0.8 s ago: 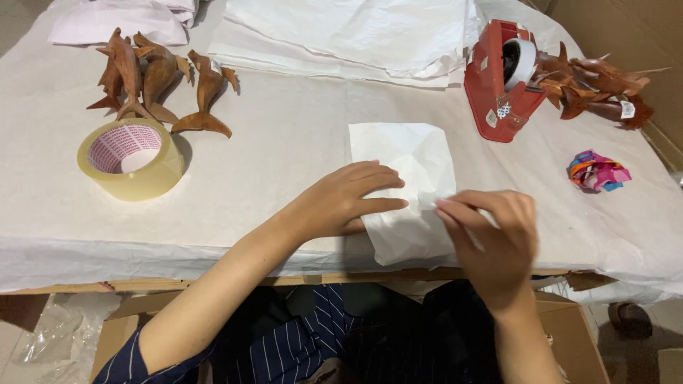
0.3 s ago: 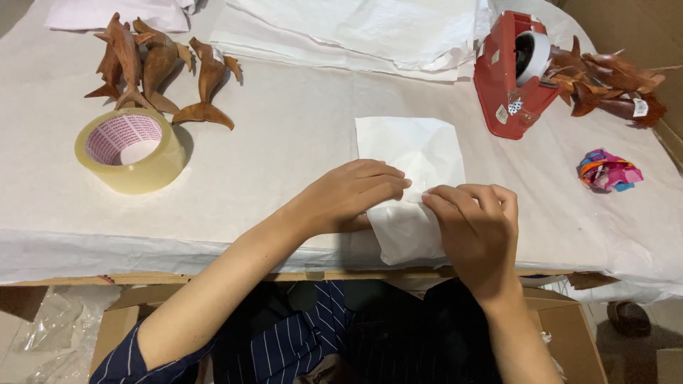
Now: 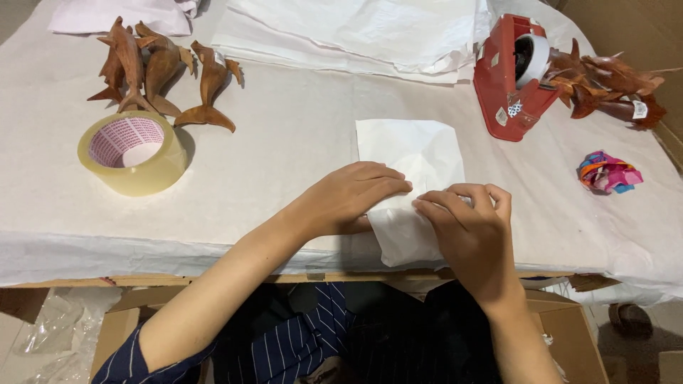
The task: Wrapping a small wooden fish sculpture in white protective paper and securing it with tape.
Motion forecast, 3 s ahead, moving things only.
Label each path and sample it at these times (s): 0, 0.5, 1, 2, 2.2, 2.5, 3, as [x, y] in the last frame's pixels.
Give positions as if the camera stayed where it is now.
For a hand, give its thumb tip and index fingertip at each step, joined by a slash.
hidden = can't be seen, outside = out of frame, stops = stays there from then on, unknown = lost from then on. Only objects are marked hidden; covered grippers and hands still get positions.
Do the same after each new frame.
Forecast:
white paper-wrapped parcel: [413, 190] [413, 190] [413, 190] [423, 183] [447, 182] [416, 166] [343, 155]
left hand: [396, 211]/[407, 188] [390, 214]/[409, 196] [390, 205]/[411, 198] [401, 229]/[408, 159] [402, 205]/[367, 117] [373, 165]/[327, 98] [275, 152]/[269, 141]
right hand: [428, 203]/[419, 200] [425, 209]/[417, 208] [430, 226]/[416, 214] [470, 250]/[451, 215] [505, 214]/[484, 192] [498, 175]/[449, 163] [473, 177]/[425, 160]

